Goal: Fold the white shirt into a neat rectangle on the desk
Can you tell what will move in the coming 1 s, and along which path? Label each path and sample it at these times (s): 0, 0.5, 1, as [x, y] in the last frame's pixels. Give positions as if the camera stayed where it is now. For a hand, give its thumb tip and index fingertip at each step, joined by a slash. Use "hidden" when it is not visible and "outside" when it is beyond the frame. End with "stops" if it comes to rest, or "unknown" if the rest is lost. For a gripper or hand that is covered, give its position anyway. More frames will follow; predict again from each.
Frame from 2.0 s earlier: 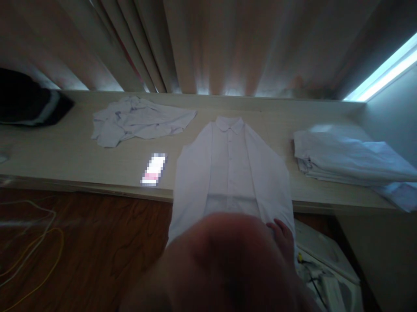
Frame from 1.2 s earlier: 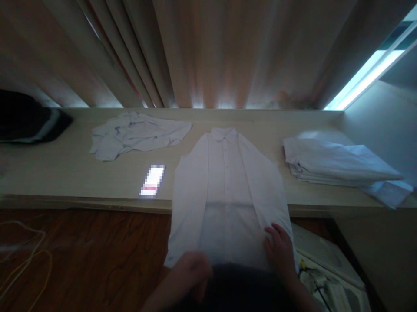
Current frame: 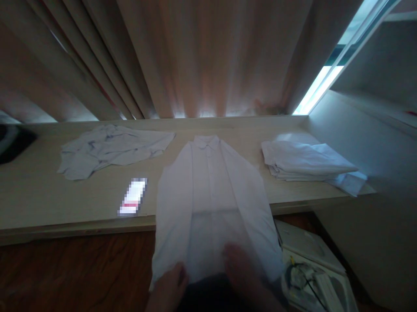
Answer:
left hand: [184, 276]/[186, 279] [215, 274]/[219, 274] [220, 268]/[221, 270]

